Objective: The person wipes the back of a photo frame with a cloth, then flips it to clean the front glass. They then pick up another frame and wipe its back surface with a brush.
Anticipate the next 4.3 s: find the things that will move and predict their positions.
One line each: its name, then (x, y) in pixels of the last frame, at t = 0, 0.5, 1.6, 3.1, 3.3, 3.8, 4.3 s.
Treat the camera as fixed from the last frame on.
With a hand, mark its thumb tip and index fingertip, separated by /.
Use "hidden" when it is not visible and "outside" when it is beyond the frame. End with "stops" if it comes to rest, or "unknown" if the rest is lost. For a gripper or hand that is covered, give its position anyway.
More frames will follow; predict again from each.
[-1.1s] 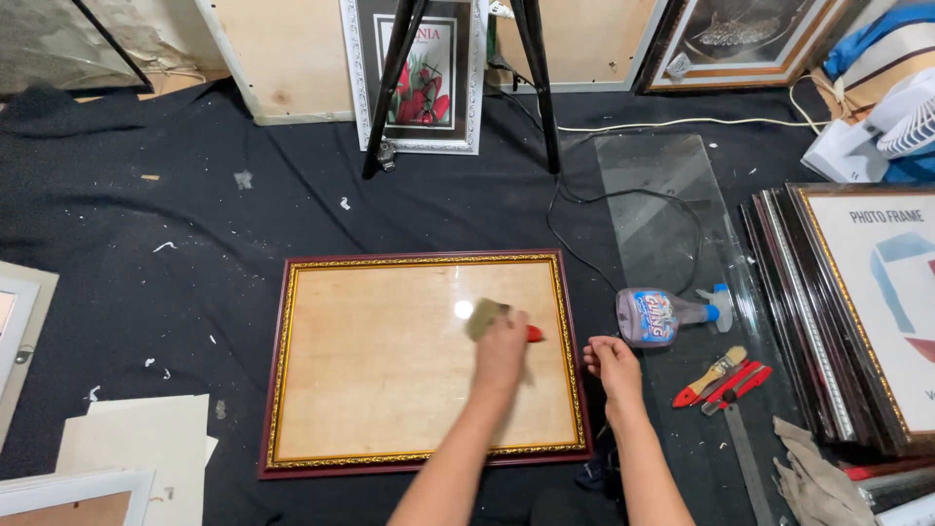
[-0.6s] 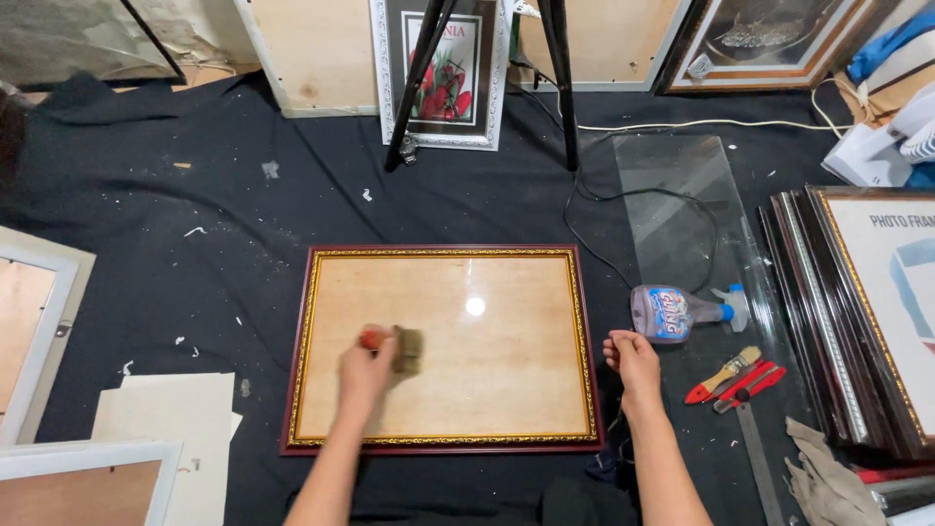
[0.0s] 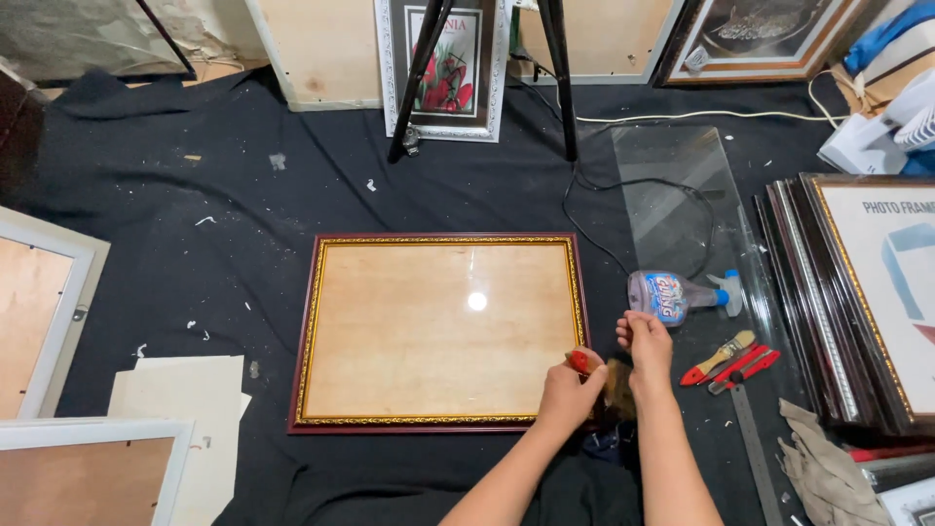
wide paintbrush with red-tipped handle: (602, 377) (314, 393) (536, 363) (488, 228) (478, 268) (429, 336) (404, 305)
left hand: (594, 371)/(596, 368) (323, 392)/(317, 394) (538, 369)/(541, 363) (490, 240)/(494, 230) (476, 290)/(486, 279) (436, 331)/(436, 328) (393, 328)/(413, 315)
right hand: (631, 318)/(626, 313) (623, 318)/(620, 315) (648, 314)/(645, 311) (626, 317)/(622, 314) (624, 318)/(620, 315) (612, 321)/(608, 317) (607, 325)/(603, 322)

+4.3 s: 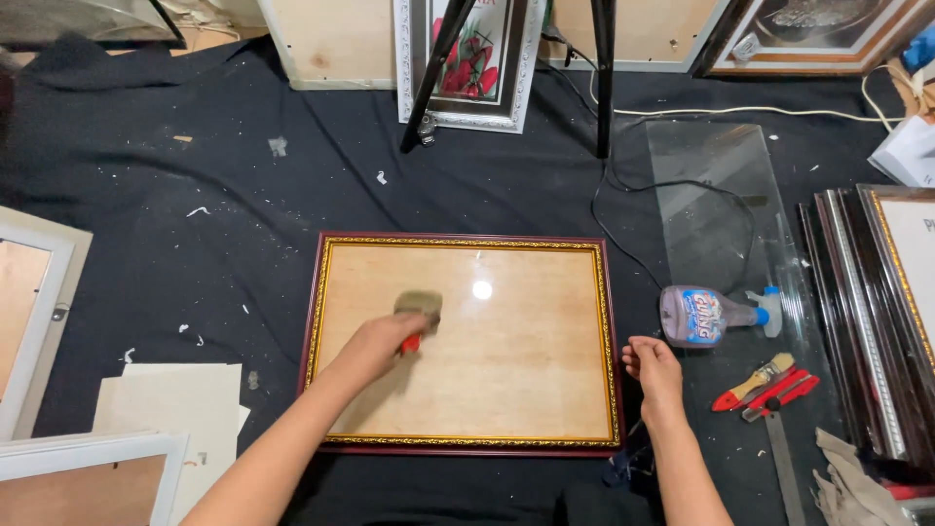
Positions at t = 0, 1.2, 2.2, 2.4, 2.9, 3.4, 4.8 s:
wide paintbrush with red-tipped handle: (416, 319) (311, 443) (494, 372) (545, 374) (648, 362) (650, 370) (659, 384)
left hand: (404, 344)/(427, 330) (305, 444)/(309, 445) (497, 386)/(500, 373) (548, 374)/(550, 377) (510, 467)/(504, 430) (468, 452)/(465, 436) (480, 439)/(430, 383)
right hand: (634, 345)/(629, 340) (616, 351)/(608, 354) (595, 349)/(585, 351) (561, 400)/(547, 367) (644, 402)/(621, 397) (656, 426)/(650, 424) (747, 293)/(749, 309)

